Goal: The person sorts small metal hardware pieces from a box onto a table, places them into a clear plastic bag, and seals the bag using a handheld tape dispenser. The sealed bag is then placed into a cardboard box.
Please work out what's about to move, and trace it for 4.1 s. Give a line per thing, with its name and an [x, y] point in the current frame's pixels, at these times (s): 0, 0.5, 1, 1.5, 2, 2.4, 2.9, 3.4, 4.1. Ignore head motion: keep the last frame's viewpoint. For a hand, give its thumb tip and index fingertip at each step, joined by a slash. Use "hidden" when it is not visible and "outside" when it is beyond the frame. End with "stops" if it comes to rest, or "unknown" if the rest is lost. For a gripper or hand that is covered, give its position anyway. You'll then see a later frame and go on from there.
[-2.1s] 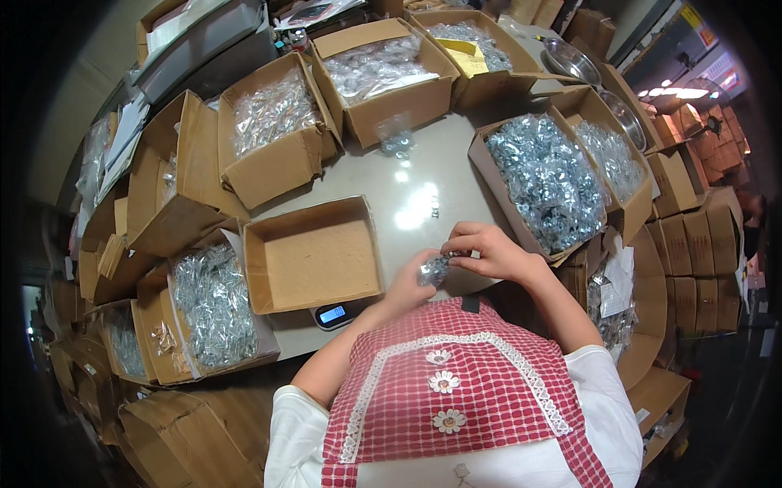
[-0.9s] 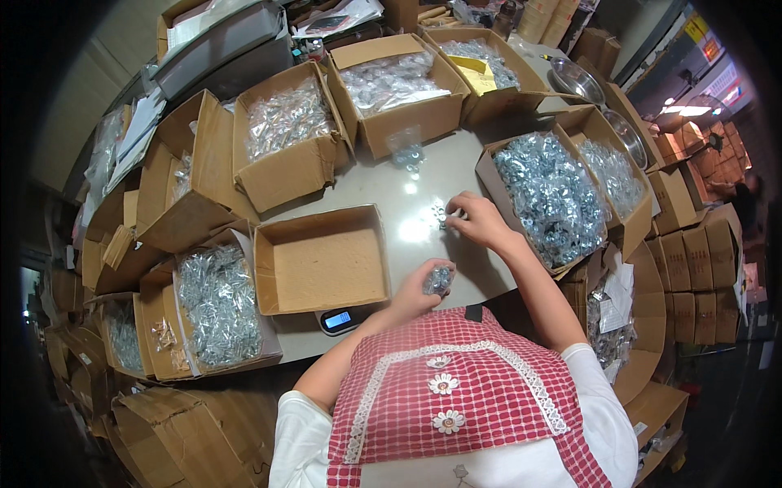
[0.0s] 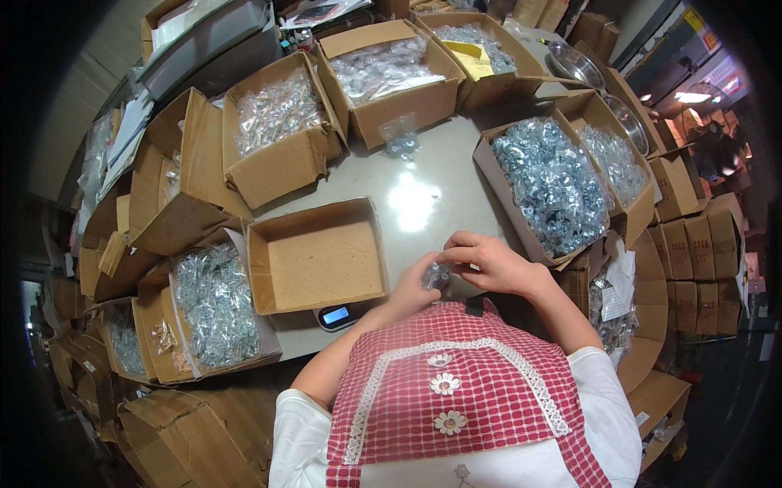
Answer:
small clear plastic bag full of dark metal nuts: [436, 277] [437, 272] [437, 275] [437, 276] [440, 273] [439, 273] [437, 273] [452, 263] [461, 243]
left hand: [437, 291]/[445, 260] [438, 289]/[449, 259] [438, 291]/[451, 264] [438, 290]/[445, 257] [438, 289]/[445, 257] [448, 284]/[450, 257] [438, 291]/[446, 260] [446, 276]/[446, 248] [436, 245]/[439, 236]
right hand: [461, 271]/[440, 262] [438, 204]/[427, 188] [453, 233]/[450, 224] [457, 269]/[447, 261] [449, 242]/[439, 236] [433, 217]/[434, 210] [462, 268]/[452, 260] [476, 263]/[465, 255] [473, 230]/[469, 225]

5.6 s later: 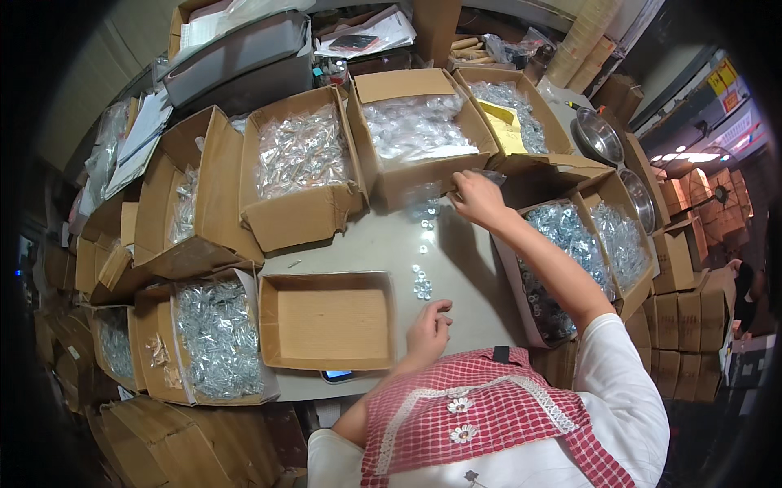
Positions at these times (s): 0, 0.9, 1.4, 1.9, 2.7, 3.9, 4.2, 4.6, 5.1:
small clear plastic bag of shiny silver nuts: [428, 200] [458, 329] [438, 320] [444, 317] [442, 329] [418, 359] [420, 359] [429, 347] [432, 347]
left hand: [441, 319]/[445, 305] [459, 347]/[457, 327] [432, 328]/[442, 332] [432, 333]/[443, 338] [424, 333]/[426, 354] [441, 369]/[407, 348] [440, 368]/[412, 349] [449, 358]/[423, 339] [453, 356]/[425, 337]
right hand: [457, 196]/[459, 185] [473, 315]/[466, 313] [459, 320]/[447, 330] [462, 308]/[465, 323] [469, 317]/[475, 335] [455, 370]/[452, 354] [463, 344]/[460, 335] [465, 307]/[465, 297] [472, 370]/[459, 360]

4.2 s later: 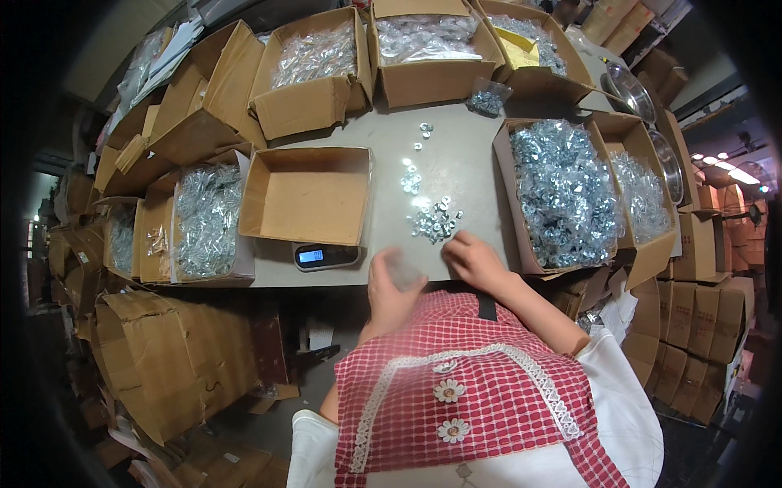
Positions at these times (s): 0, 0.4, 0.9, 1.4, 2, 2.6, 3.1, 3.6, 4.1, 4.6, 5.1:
small clear plastic bag of shiny silver nuts: [404, 270] [416, 258] [418, 257] [423, 257] [423, 257] [419, 258] [420, 260] [419, 261] [418, 260] [422, 260] [425, 260]
left hand: [422, 279]/[394, 251] [432, 270]/[407, 241] [437, 268]/[408, 238] [440, 269]/[407, 236] [440, 266]/[408, 234] [435, 270]/[412, 238] [439, 265]/[411, 241] stops
right hand: [451, 258]/[450, 248] [458, 217]/[460, 207] [449, 278]/[436, 261] [448, 267]/[441, 248] [452, 273]/[442, 261] [447, 288]/[435, 278] [459, 247]/[462, 218] [455, 243]/[457, 226] [471, 249]/[471, 239] [449, 277]/[439, 262] [458, 255]/[453, 233]

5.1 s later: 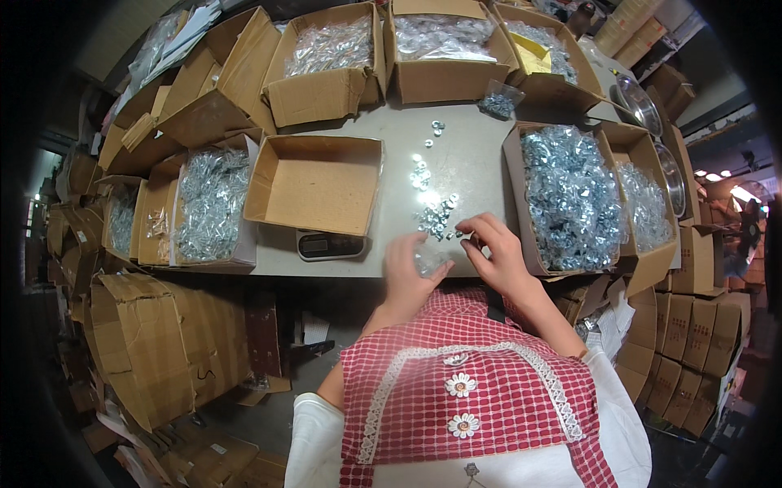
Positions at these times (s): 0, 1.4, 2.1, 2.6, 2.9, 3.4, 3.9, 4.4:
right hand: [464, 253]/[460, 231] [466, 225]/[458, 200] [458, 247]/[453, 237] [452, 261]/[437, 247] [465, 234]/[456, 212] [457, 224]/[450, 209] [462, 251]/[447, 234] [464, 258]/[442, 240]

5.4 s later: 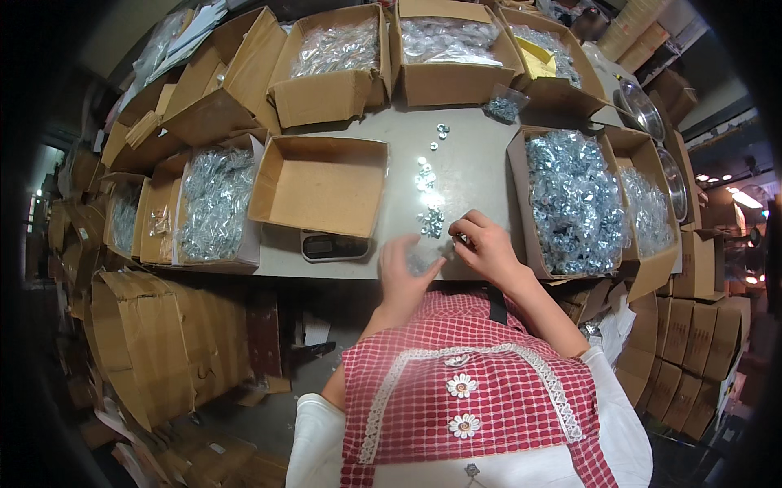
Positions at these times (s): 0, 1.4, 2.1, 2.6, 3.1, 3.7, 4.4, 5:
right hand: [459, 242]/[455, 231] [446, 246]/[452, 223] [456, 236]/[450, 225] [451, 270]/[438, 253] [450, 247]/[446, 229] [440, 235]/[437, 220] [445, 271]/[434, 256] [428, 236]/[433, 219]

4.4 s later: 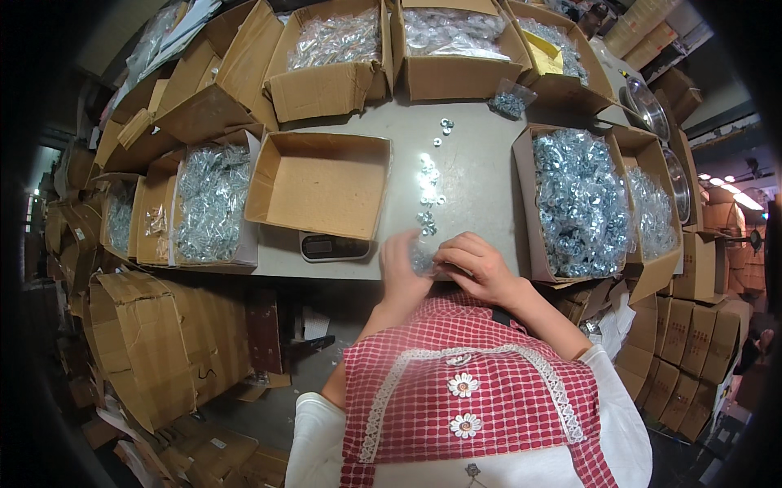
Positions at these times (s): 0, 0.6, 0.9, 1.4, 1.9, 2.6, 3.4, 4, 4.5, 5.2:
right hand: [448, 272]/[438, 258] [430, 234]/[436, 217] [441, 233]/[441, 221] [449, 271]/[438, 254] [441, 241]/[444, 221] [447, 228]/[445, 218] [446, 242]/[439, 221] [449, 255]/[441, 240] [454, 273]/[442, 255] [433, 209]/[440, 192]

